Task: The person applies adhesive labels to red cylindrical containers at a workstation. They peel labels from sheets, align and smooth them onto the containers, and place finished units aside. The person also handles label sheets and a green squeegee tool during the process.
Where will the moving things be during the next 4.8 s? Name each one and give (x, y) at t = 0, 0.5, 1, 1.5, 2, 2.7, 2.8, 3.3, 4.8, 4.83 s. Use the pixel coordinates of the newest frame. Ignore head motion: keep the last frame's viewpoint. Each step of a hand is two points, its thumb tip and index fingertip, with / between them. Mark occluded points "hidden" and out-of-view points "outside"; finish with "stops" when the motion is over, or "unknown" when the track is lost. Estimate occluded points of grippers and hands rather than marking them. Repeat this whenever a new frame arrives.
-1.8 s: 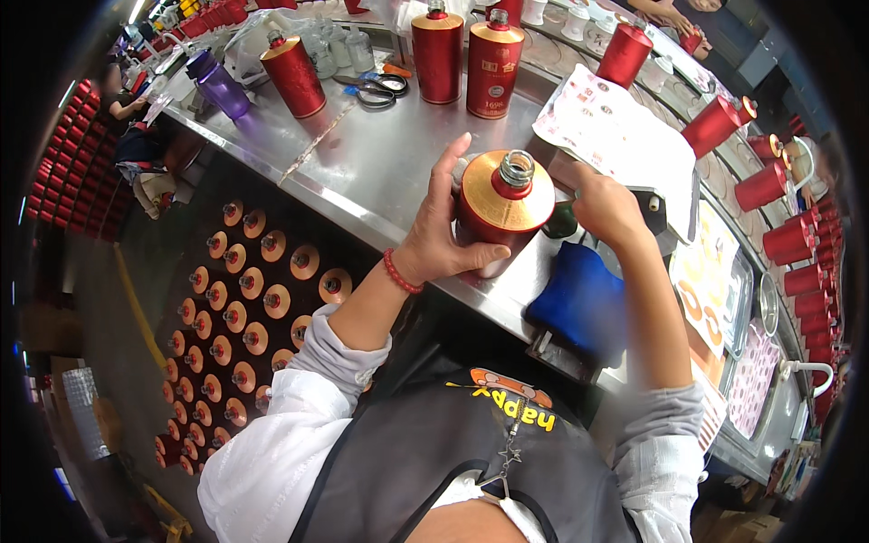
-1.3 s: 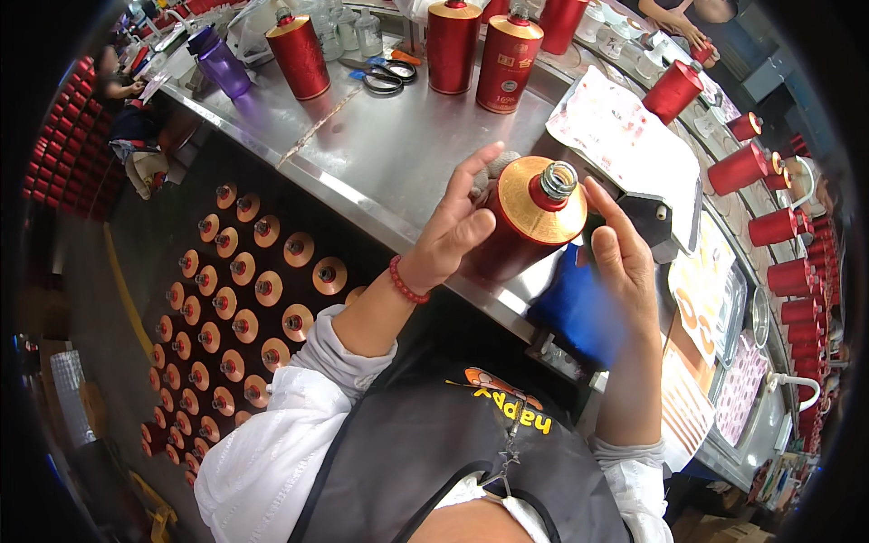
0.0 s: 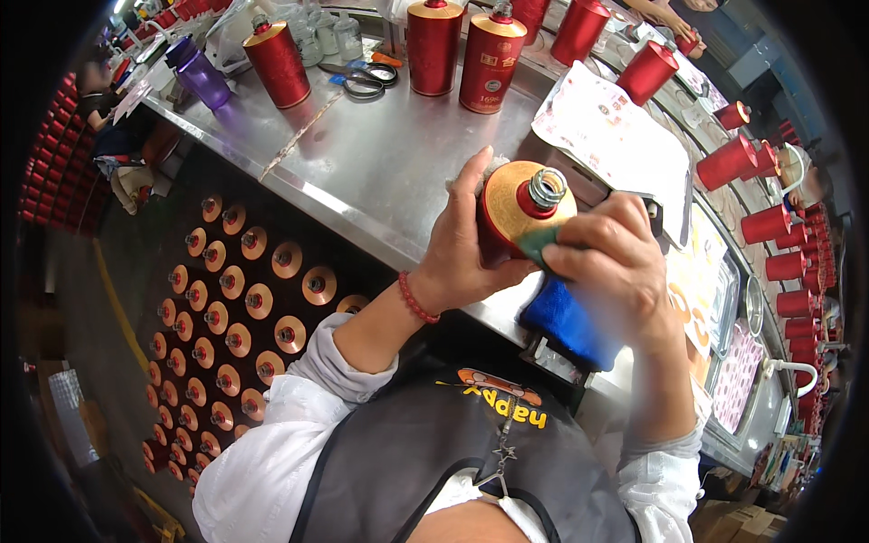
red bottle with gold top: (520, 217) (531, 220) (538, 229) (541, 228) (529, 235) (523, 234) (520, 236) (521, 238) (544, 228) (545, 230)
green squeegee with dark grip: (542, 247) (608, 204) (583, 182) (595, 176) (568, 162) (574, 156) (564, 157) (586, 159) (542, 145) (537, 150)
left hand: (539, 268)/(479, 156) (539, 272)/(493, 144) (541, 263)/(527, 174) (545, 247)/(532, 175) (539, 239)/(536, 166) (552, 241)/(546, 177) (549, 240)/(550, 177) (546, 231)/(569, 178) (546, 277)/(541, 180) (545, 278)/(540, 180)
right hand: (566, 277)/(560, 257) (604, 181)/(607, 175) (582, 156)/(586, 141) (579, 155)/(579, 144) (567, 155)/(564, 142) (557, 143)/(552, 133) (556, 143)/(552, 134) (563, 144)/(561, 136) (521, 144)/(517, 131) (521, 142)/(515, 130)

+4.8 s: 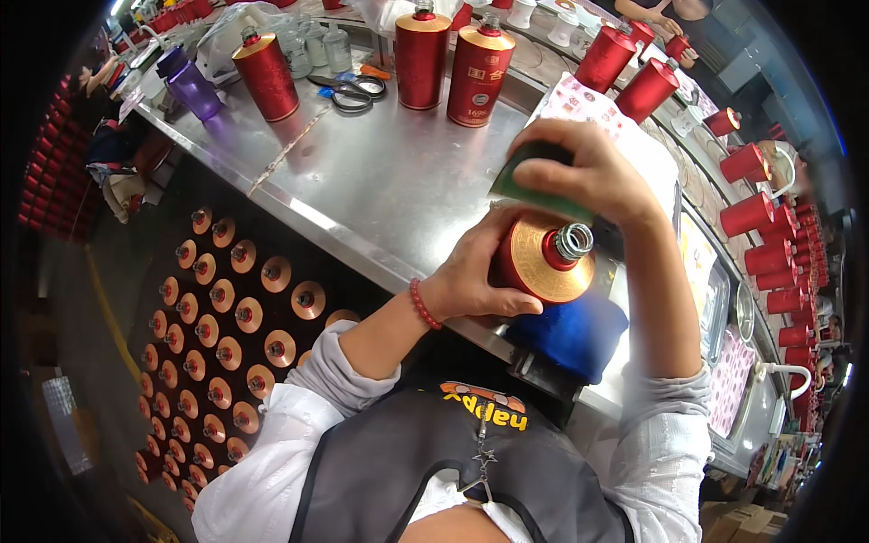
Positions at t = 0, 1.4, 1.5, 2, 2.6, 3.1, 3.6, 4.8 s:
red bottle with gold top: (542, 261) (538, 252) (535, 257) (530, 255) (537, 246) (541, 245) (534, 256) (525, 251)
green squeegee with dark grip: (538, 179) (578, 317) (603, 277) (586, 214) (602, 189) hidden hidden (587, 263)
left hand: (541, 311)/(539, 208) (558, 294)/(505, 214) (551, 296)/(507, 216) (542, 305)/(505, 210) (522, 286)/(522, 186) (546, 309)/(577, 291) (537, 304)/(525, 251) (525, 304)/(514, 195)
right hand: (521, 172)/(515, 156) (571, 321)/(581, 301) (597, 267)/(604, 255) (571, 191)/(576, 185) (602, 167)/(590, 151) (527, 292)/(559, 205) (523, 294)/(563, 215) (581, 266)/(596, 251)

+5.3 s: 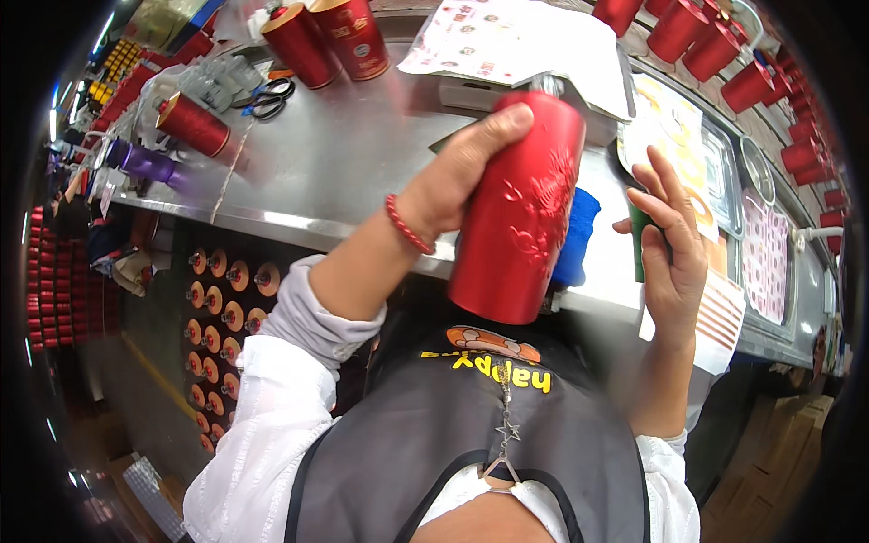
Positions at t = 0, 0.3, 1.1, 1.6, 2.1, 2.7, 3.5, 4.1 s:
red bottle with gold top: (519, 206) (546, 195) (552, 180) (546, 177) (543, 174) (548, 180) stops
green squeegee with dark grip: (639, 238) (676, 214) hidden hidden hidden hidden hidden hidden
clear label with gold lettering: hidden hidden hidden hidden hidden hidden (660, 100) (563, 189)
left hand: (519, 105)/(556, 136) (550, 113)/(569, 143) (533, 141)/(520, 118) (516, 141)/(518, 123) (514, 147)/(515, 124) (512, 151)/(514, 127) (527, 277)/(514, 171) (541, 281)/(513, 159)
right hand: (650, 225)/(631, 192) (680, 222)/(667, 185) (581, 29)/(557, 14) (582, 36)/(564, 27) (577, 41)/(548, 34) (621, 58)/(635, 70) (697, 70)/(710, 65) (589, 128)/(600, 124)

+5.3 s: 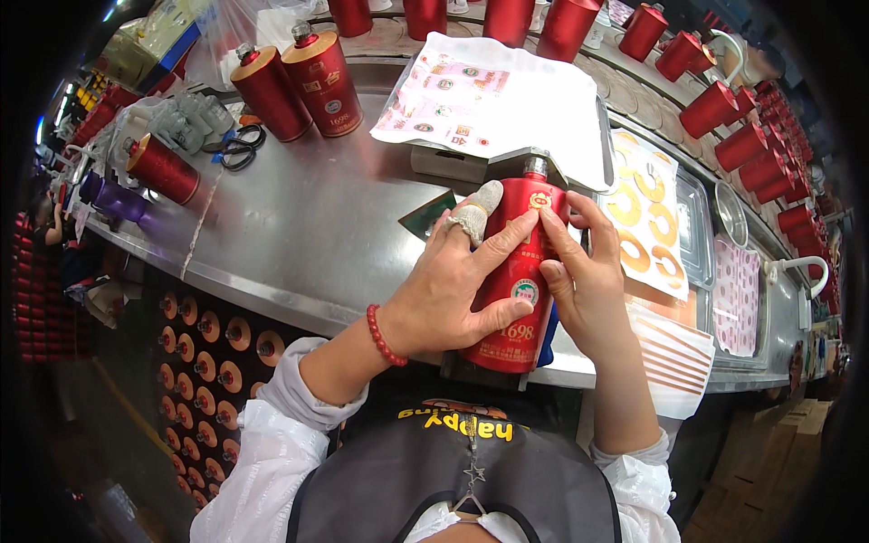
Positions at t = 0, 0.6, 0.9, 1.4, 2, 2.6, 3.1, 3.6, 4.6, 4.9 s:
left hand: (525, 304)/(529, 214) (524, 318)/(530, 222) (511, 333)/(523, 228) (497, 341)/(513, 229) (523, 204)/(506, 172) (519, 290)/(525, 221) (500, 340)/(522, 230) (500, 342)/(511, 217) (500, 321)/(503, 219) (436, 226)/(422, 191)
right hand: (541, 259)/(545, 215) (540, 270)/(543, 220) (553, 286)/(564, 225) (527, 333)/(566, 238) (543, 242)/(572, 195) (538, 291)/(560, 217) (528, 329)/(553, 244) (523, 344)/(557, 239) (543, 241)/(542, 214) (505, 310)/(504, 307)

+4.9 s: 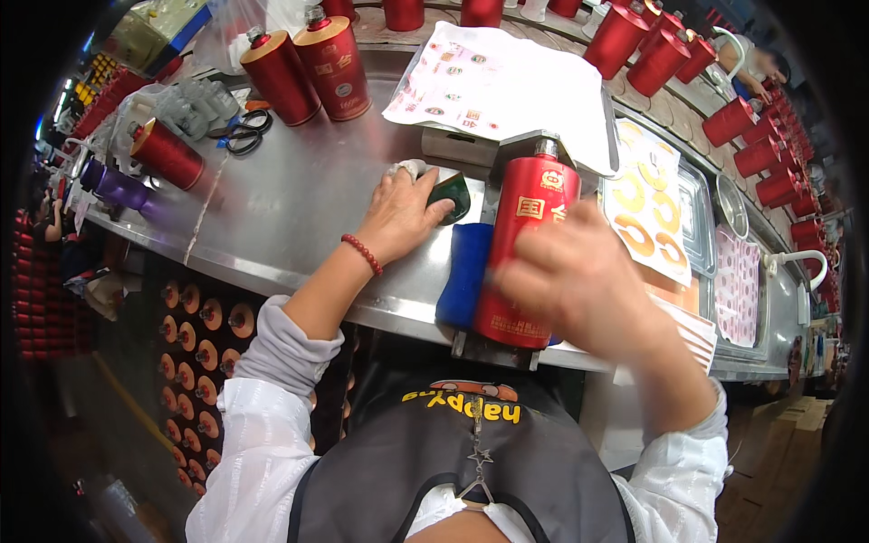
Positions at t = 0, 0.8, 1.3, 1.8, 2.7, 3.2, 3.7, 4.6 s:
green squeegee with dark grip: (558, 225) (564, 212) (606, 250) (561, 320) (541, 362) (593, 187) (624, 262) hidden
dark green squeegee: (451, 200) (450, 177) (464, 215) (486, 298) (461, 277) (514, 169) (443, 220) (419, 240)
left hand: (450, 208)/(436, 173) (442, 183)/(442, 164) (473, 202)/(469, 181) (492, 285)/(487, 254) (472, 277)/(467, 243) (520, 159)/(513, 138) (444, 209)/(439, 186) (492, 317)/(475, 249)
right hand: (524, 287)/(525, 284) (562, 193)/(576, 188) (605, 241)/(614, 217) (560, 313)/(575, 282) (554, 371)/(553, 360) (590, 169)/(595, 169) (620, 259)/(628, 233) (648, 373)/(653, 373)

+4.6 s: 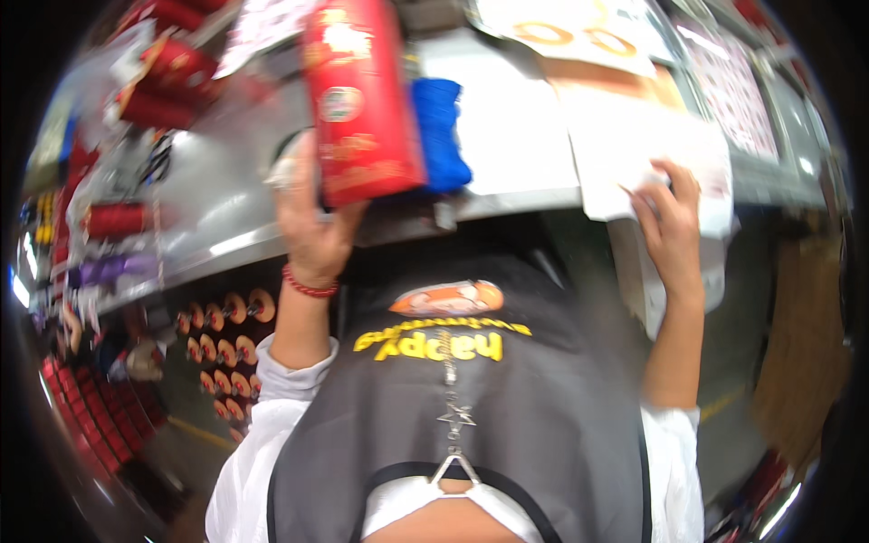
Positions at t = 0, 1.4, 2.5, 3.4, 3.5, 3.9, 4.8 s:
thin gold strip label: (630, 193) (375, 192) (374, 197) (381, 188) stops
left hand: (371, 192)/(310, 135) (338, 186)/(341, 201) (344, 202)/(333, 209) (348, 190)/(342, 201) stops
right hand: (641, 199)/(646, 196) (399, 175)/(431, 167) (389, 200)/(413, 189) (398, 181)/(426, 174) (398, 181)/(426, 174) (402, 182)/(431, 177) (410, 179)/(441, 173)

